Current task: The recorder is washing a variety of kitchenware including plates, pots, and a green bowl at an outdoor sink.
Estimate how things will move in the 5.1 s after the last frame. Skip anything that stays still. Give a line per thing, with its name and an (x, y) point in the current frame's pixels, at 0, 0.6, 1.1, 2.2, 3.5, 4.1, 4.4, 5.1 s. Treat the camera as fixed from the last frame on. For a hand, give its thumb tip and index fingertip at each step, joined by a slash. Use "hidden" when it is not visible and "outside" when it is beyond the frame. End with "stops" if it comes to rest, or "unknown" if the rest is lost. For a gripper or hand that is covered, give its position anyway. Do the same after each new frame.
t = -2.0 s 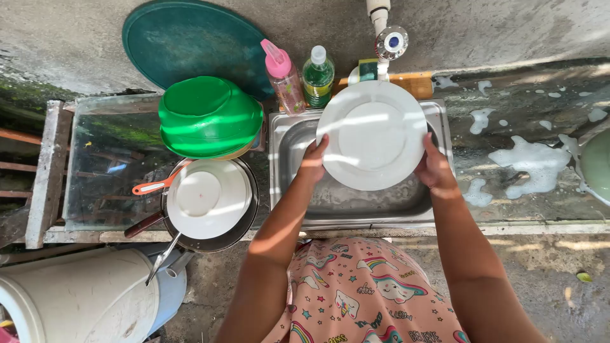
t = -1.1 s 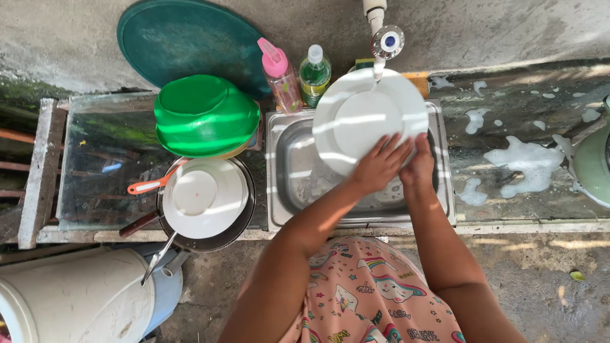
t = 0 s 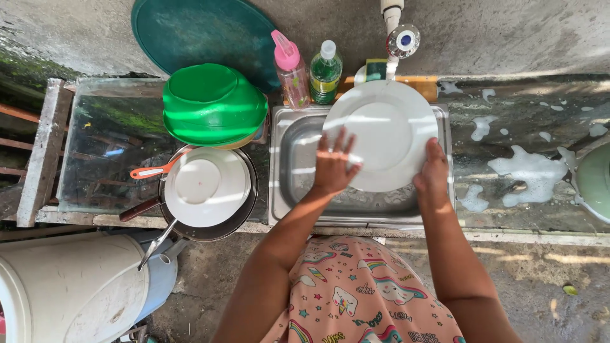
white plate with blue checked rim: (380, 136) (358, 163) (381, 154) (370, 141) (213, 210) (215, 191) (202, 192) (202, 192)
left hand: (363, 163)/(358, 134) (313, 150)/(324, 151) (324, 150)/(340, 146) (326, 154)/(332, 153) (161, 236)/(175, 228) (166, 209)/(152, 216) (271, 168)/(271, 171) (511, 179)/(505, 181)
right hand: (435, 139)/(423, 133) (381, 210)/(374, 177) (332, 146)/(338, 126) (399, 123)/(400, 115) (256, 209)/(233, 212) (263, 198)/(242, 185) (308, 164)/(304, 153) (604, 280)/outside

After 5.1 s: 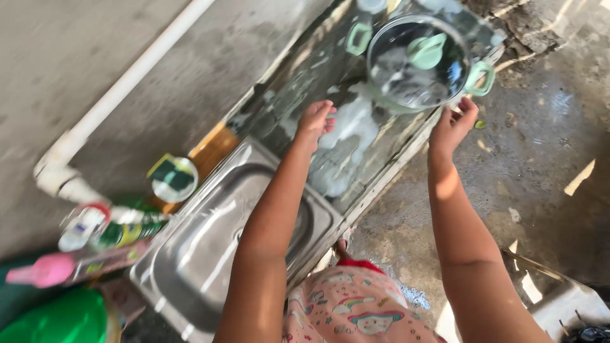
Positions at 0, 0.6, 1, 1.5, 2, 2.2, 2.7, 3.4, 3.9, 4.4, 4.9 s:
pale green two-handled pot: (417, 67) (418, 64) (385, 88) (283, 162) (240, 211) (242, 222) (233, 241) stops
glass lid with green knob: (419, 60) (419, 62) (385, 87) (284, 160) (240, 210) (245, 217) (232, 231) (227, 211) (204, 207) (221, 213) (192, 234)
left hand: (329, 103)/(331, 105) (340, 40)/(344, 41) (302, 80)/(309, 85) (229, 199)/(235, 197) (209, 252)/(211, 248) (225, 238)/(209, 242) (232, 222)/(228, 224) (214, 239)/(240, 222) (192, 236)/(184, 228) (214, 242)/(215, 237) (197, 254)/(183, 249)
right hand: (446, 104)/(458, 95) (483, 86)/(479, 87) (457, 92)/(455, 95) (343, 112)/(342, 113) (275, 159)/(280, 154) (270, 169)/(273, 158) (251, 169)/(247, 170) (249, 180)/(251, 181) (246, 180)/(246, 175) (244, 176)/(235, 163) (237, 235)/(229, 207)

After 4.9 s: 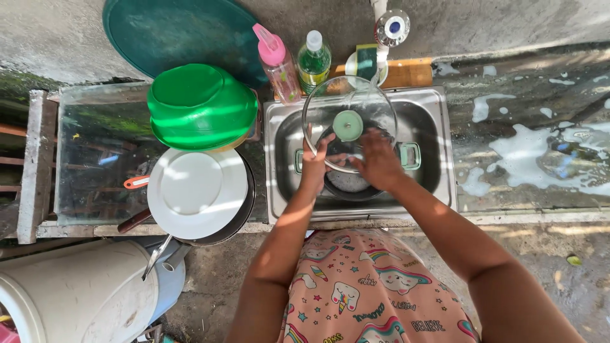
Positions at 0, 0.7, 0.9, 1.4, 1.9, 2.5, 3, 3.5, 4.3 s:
glass lid with green knob: (349, 124) (346, 130) (372, 141) (348, 142) (377, 124) (373, 108) (339, 117) (374, 121) (383, 130)
left hand: (325, 140)/(310, 127) (320, 149)/(313, 136) (335, 153)/(331, 139) (326, 125)/(332, 126) (360, 92)/(341, 63) (380, 148)/(366, 119) (294, 109)/(302, 119) (315, 116)/(336, 131) (340, 133)/(339, 118)
right hand: (352, 159)/(365, 136) (360, 158)/(355, 135) (359, 125)/(365, 103) (356, 161)/(362, 156) (435, 120)/(419, 118) (426, 119)/(413, 116) (383, 116)/(370, 123) (418, 108)/(414, 113) (344, 123)/(355, 101)

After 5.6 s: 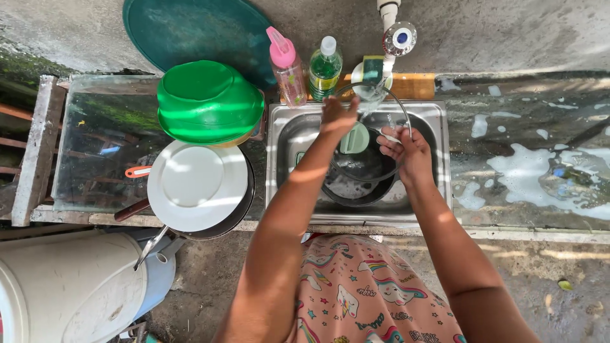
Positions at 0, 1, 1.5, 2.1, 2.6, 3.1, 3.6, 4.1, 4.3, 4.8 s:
pale green two-handled pot: (356, 166) (356, 166) (356, 166) (356, 166) (356, 166) (356, 166) (352, 190) (349, 184) (348, 180) (345, 180)
glass lid with green knob: (364, 133) (350, 150) (329, 157) (180, 219) (156, 206) (167, 205) stops
left hand: (355, 97)/(332, 97) (323, 131)/(325, 127) (296, 139)/(299, 136) (144, 233)/(150, 229) (132, 220)/(132, 218) (246, 174)/(244, 169) (307, 161)/(298, 166) (311, 148)/(303, 149) stops
right hand: (405, 130)/(395, 132) (384, 166)/(376, 162) (372, 169)/(371, 170) (239, 202)/(237, 202) (214, 184)/(219, 169) (325, 166)/(322, 165) (371, 181)/(370, 183) (333, 189)/(334, 192) (344, 156)/(355, 162) (344, 170)/(347, 164)

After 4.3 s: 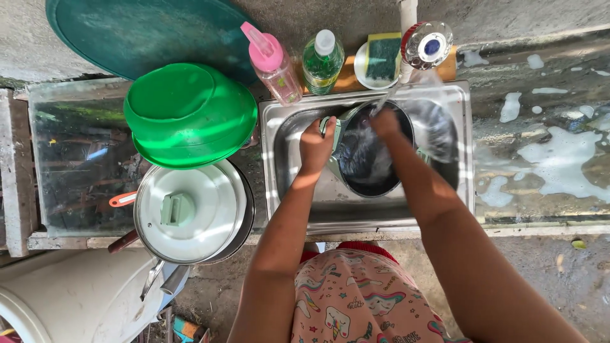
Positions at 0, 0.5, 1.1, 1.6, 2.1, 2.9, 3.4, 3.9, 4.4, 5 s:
pale green two-handled pot: (373, 149) (370, 149) (370, 141) (391, 131) (381, 100) (398, 133) (397, 106) (401, 135) (400, 124) (369, 142)
left hand: (334, 118)/(325, 120) (335, 121)/(327, 121) (339, 113)/(329, 114) (396, 52)/(413, 58) (389, 147)/(382, 119) (406, 90)/(399, 89) (361, 138)/(348, 116) (394, 81)/(393, 86) (406, 171)/(399, 132) (326, 160)/(312, 158)
right hand: (364, 118)/(376, 125) (367, 138)/(369, 129) (343, 152)/(338, 167) (411, 133)/(408, 119) (431, 91)/(418, 82) (433, 131)/(418, 127) (463, 118)/(446, 105) (463, 141)/(444, 131) (425, 121)/(418, 118) (337, 187)/(339, 175)

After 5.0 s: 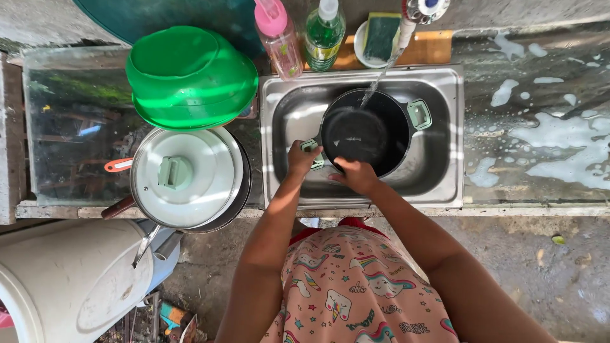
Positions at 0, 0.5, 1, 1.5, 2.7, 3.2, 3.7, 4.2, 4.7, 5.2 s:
pale green two-handled pot: (366, 133) (370, 144) (362, 136) (362, 137) (365, 135) (374, 125) (383, 110) (383, 110) (402, 119) (410, 119)
left hand: (323, 148)/(309, 147) (325, 162)/(305, 161) (320, 158)/(303, 158) (321, 159)/(302, 158) (323, 157)/(304, 157) (335, 99)/(329, 106) (411, 45)/(428, 59) (400, 104)/(403, 76) (358, 74)/(370, 79) (380, 54)/(375, 64)
right hand: (333, 174)/(335, 162) (371, 116)/(365, 118) (359, 135)/(362, 141) (353, 112)/(352, 105) (365, 137)/(368, 139) (344, 165)/(347, 159) (413, 81)/(402, 75) (412, 87)/(405, 79) (460, 107)/(443, 100) (457, 118)/(446, 106)

